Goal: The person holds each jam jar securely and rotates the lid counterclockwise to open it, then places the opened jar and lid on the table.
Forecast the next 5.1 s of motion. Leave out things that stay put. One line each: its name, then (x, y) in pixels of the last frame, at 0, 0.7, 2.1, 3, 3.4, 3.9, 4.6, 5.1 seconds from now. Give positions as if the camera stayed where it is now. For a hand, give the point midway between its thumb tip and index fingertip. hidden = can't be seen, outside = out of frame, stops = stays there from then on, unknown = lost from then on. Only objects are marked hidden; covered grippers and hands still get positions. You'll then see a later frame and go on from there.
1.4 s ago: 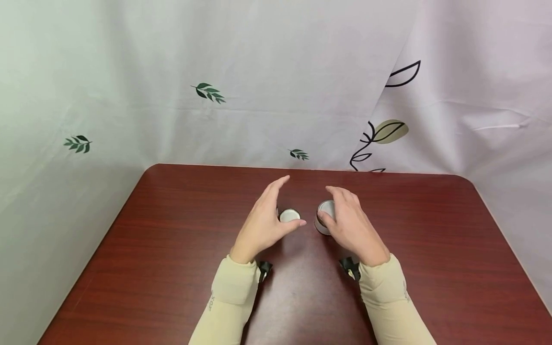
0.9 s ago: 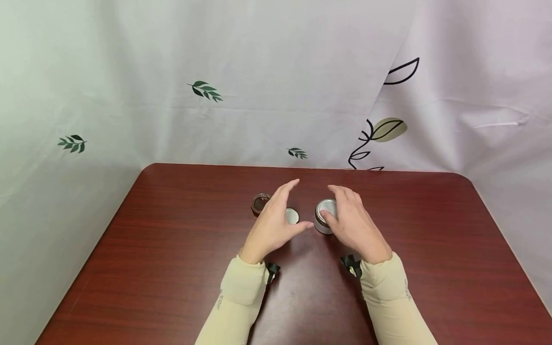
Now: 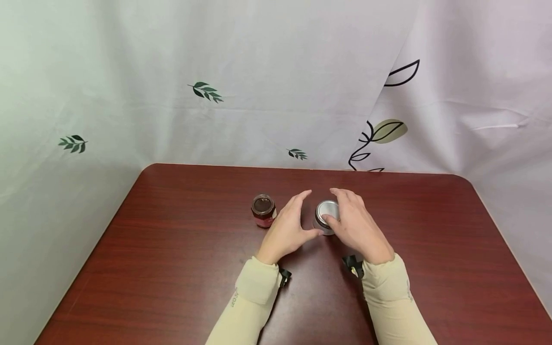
glass jar of dark jam: (324, 223) (324, 223) (323, 220) (322, 219) (322, 218) (322, 216) (319, 213) (316, 211)
silver metal jar lid: (328, 212) (328, 212) (326, 212) (326, 212) (326, 212) (325, 208) (323, 205) (320, 202)
left hand: (313, 212) (318, 217) (322, 219) (322, 219) (321, 218) (319, 214) (317, 210) (315, 209)
right hand: (327, 204) (325, 208) (324, 213) (323, 214) (322, 213) (322, 209) (320, 207) (316, 204)

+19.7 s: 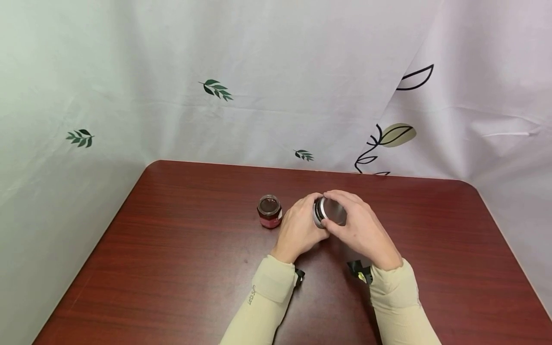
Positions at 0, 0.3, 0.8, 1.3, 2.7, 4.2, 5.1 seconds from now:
silver metal jar lid: (334, 211) (335, 212) (335, 211) (335, 210) (339, 208) (343, 205) (348, 205)
right hand: (322, 210) (323, 211) (324, 210) (324, 210) (329, 207) (332, 204) (343, 205)

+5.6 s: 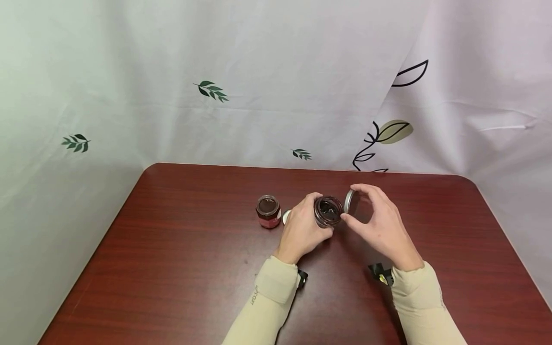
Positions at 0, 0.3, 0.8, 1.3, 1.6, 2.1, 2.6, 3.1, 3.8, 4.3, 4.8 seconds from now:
silver metal jar lid: (350, 203) (353, 206) (355, 210) (359, 213) (360, 215) (360, 217) (358, 220) (358, 223) stops
left hand: (324, 212) (325, 213) (326, 214) (327, 215) (328, 216) (329, 218) (330, 220) stops
right hand: (347, 204) (349, 206) (352, 211) (354, 214) (356, 215) (356, 218) (356, 221) (356, 224) stops

